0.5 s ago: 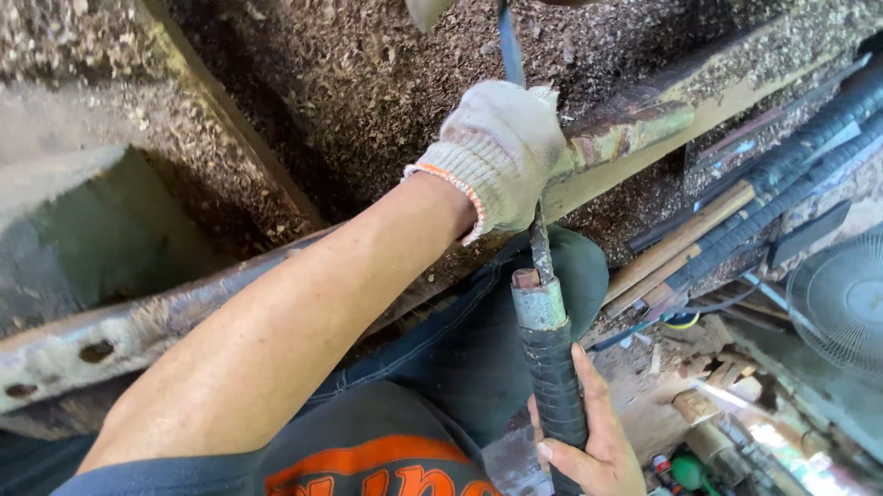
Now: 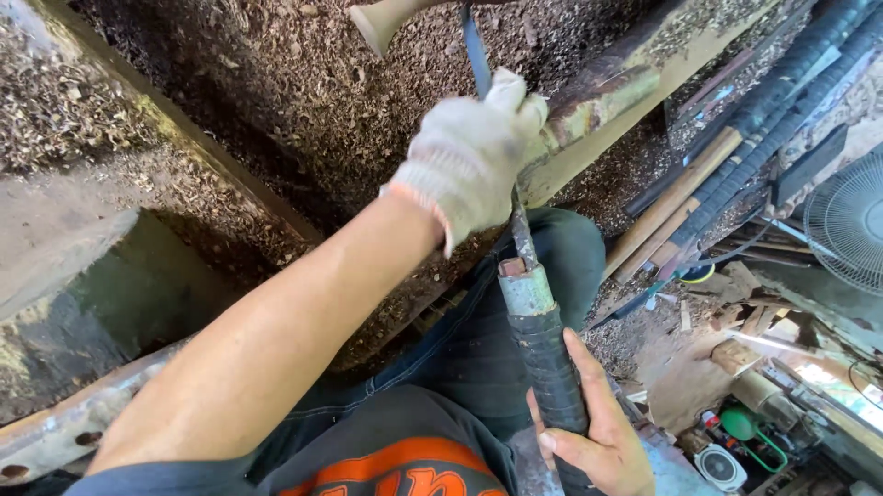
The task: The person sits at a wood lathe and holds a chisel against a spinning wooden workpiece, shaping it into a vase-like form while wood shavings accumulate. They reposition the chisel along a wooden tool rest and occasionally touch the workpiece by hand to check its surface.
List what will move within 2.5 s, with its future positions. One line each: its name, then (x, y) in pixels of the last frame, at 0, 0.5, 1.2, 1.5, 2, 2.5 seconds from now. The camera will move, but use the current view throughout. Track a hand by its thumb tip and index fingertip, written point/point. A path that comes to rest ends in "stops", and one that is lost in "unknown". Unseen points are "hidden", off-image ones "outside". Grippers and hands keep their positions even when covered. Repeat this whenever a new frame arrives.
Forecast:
long chisel with black wrapped handle: (527, 269) (545, 261) (550, 251) (547, 253) (536, 259) (538, 257)
left hand: (493, 188)/(515, 127) (514, 155)/(514, 121) (502, 185)/(489, 138) (502, 192)/(493, 148) stops
right hand: (549, 446)/(567, 339) (580, 430)/(585, 326) (600, 406)/(597, 309) (592, 421)/(591, 321) (565, 438)/(575, 333) (567, 433)/(579, 331)

